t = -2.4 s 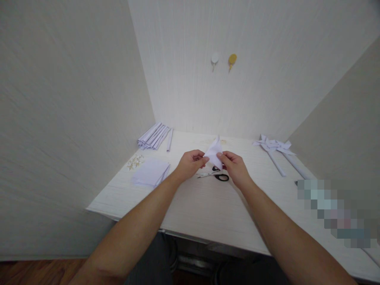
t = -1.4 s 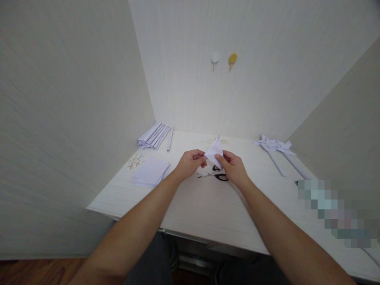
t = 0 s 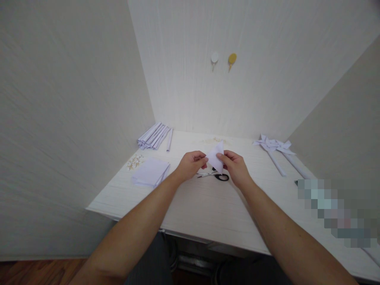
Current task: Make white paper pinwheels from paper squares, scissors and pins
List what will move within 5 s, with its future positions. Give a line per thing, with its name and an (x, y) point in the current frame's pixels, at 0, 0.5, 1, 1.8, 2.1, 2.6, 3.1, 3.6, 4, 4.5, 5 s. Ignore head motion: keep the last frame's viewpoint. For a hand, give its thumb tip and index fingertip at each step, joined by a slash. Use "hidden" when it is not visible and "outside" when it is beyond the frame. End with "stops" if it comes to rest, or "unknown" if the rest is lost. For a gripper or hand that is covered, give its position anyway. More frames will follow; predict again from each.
white paper square: (215, 157) (216, 161) (216, 161) (216, 164) (215, 163) (211, 161) (210, 160) (211, 163) (210, 163) (210, 155) (207, 151)
left hand: (209, 160)/(207, 163) (209, 163)/(208, 165) (209, 164)/(208, 166) (208, 165)/(208, 168) (208, 165)/(207, 167) (205, 158)/(204, 161) (204, 156)/(203, 159) (205, 159)/(202, 164) (204, 158)/(202, 163) (203, 153)/(201, 157) (199, 150)/(198, 154)
right hand: (217, 154)/(217, 157) (219, 153)/(219, 155) (221, 151)/(221, 152) (222, 149)/(220, 151) (222, 149)/(221, 151) (222, 150)/(220, 152) (223, 149)/(220, 151) (222, 150)/(220, 152) (222, 150)/(219, 150) (209, 164)/(215, 172) (208, 166)/(212, 171)

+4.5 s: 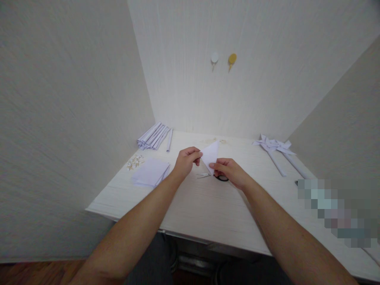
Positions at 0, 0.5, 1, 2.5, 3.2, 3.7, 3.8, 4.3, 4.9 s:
white paper square: (210, 155) (207, 151) (205, 147) (212, 157) (214, 161) (214, 163) (214, 163) (211, 157) (209, 152)
left hand: (202, 153)/(201, 158) (199, 150)/(198, 154) (197, 148)/(196, 152) (205, 155)/(203, 159) (206, 159)/(203, 162) (207, 160)/(204, 163) (207, 160)/(205, 163) (204, 156)/(202, 159) (201, 152)/(199, 156)
right hand: (209, 164)/(215, 172) (208, 166)/(212, 172) (207, 166)/(211, 170) (216, 156)/(217, 160) (221, 152)/(221, 156) (224, 150)/(225, 156) (224, 150)/(225, 156) (215, 155)/(215, 161) (211, 159)/(211, 166)

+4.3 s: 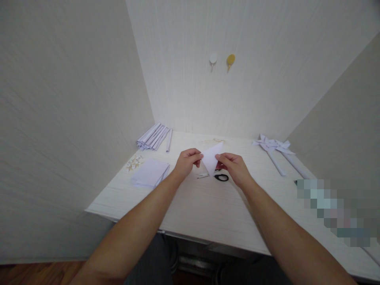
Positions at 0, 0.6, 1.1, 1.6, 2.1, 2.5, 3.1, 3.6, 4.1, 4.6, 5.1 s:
white paper square: (211, 158) (209, 153) (206, 149) (204, 147) (203, 147) (208, 152) (209, 155) (209, 156) (209, 156) (209, 156) (206, 159)
left hand: (204, 156)/(201, 159) (201, 152)/(199, 156) (198, 150)/(197, 154) (197, 149)/(195, 153) (196, 148)/(194, 153) (199, 153)/(197, 157) (201, 154)/(199, 158) (201, 154)/(199, 158) (198, 150)/(199, 155) (200, 151)/(200, 155) (207, 161)/(203, 162)
right hand: (214, 156)/(215, 162) (211, 160)/(210, 166) (208, 163)/(209, 168) (208, 165)/(209, 169) (208, 166)/(210, 171) (210, 161)/(213, 167) (213, 159)/(214, 163) (213, 157)/(214, 161) (216, 155)/(217, 160) (215, 155)/(216, 161) (208, 161)/(211, 163)

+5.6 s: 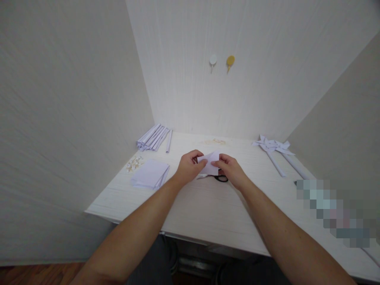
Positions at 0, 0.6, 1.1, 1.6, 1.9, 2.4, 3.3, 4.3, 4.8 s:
white paper square: (209, 163) (209, 157) (209, 160) (209, 167) (211, 171) (211, 168) (212, 162) (226, 198) (224, 196)
left hand: (207, 161)/(204, 161) (204, 158)/(201, 157) (204, 160)/(204, 155) (202, 161)/(205, 159) (204, 165)/(208, 163) (202, 159)/(204, 156) (209, 162)/(208, 159) (217, 196)/(215, 195) (214, 194)/(211, 192)
right hand: (210, 163)/(213, 162) (211, 163)/(212, 160) (212, 163)/(213, 159) (218, 162)/(215, 159) (213, 160)/(211, 167) (212, 163)/(214, 165) (215, 158)/(217, 162) (255, 192)/(236, 194) (229, 199)/(226, 194)

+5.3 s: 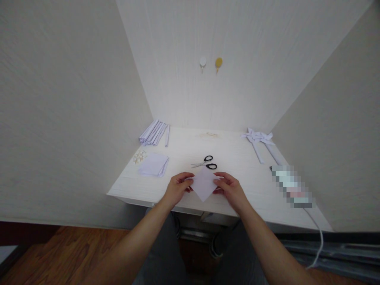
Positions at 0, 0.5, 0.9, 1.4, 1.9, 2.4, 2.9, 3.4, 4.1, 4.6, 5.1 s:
white paper square: (204, 184) (201, 192) (195, 182) (194, 183) (196, 184) (194, 189) (189, 185) (182, 180) (182, 169) (188, 155) (200, 148)
black-handled scissors: (206, 164) (206, 164) (206, 164) (206, 164) (206, 164) (206, 164) (206, 164) (204, 163) (214, 173) (226, 186) (226, 200)
left hand: (193, 180)/(194, 176) (186, 185)/(188, 182) (184, 180)/(190, 179) (189, 185)/(190, 185) (183, 183)/(185, 171) (187, 185)/(188, 183) (186, 183)/(188, 184) (182, 178)/(182, 178) (183, 165)/(182, 166) (189, 156)/(184, 159) (195, 151)/(192, 155)
right hand: (213, 179)/(212, 175) (217, 187)/(213, 185) (210, 186)/(205, 181) (206, 186)/(206, 179) (210, 184)/(210, 181) (204, 178)/(203, 180) (198, 175)/(196, 177) (210, 163)/(205, 160) (218, 176)/(220, 177) (220, 197)/(225, 193) (214, 209)/(220, 206)

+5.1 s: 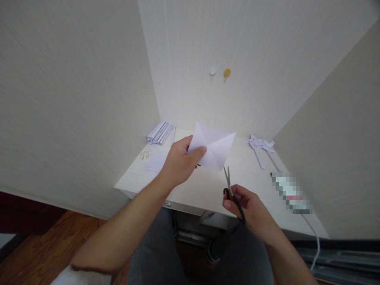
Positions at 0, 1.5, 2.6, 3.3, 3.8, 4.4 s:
white paper square: (210, 146) (215, 149) (215, 150) (219, 156) (218, 157) (217, 159)
left hand: (206, 149)/(203, 152) (209, 150)/(205, 158) (209, 152)/(204, 161) (211, 158)/(208, 166) stops
right hand: (220, 201)/(224, 201) (219, 211)/(231, 210) (218, 205)/(231, 209) (216, 204)/(230, 209) stops

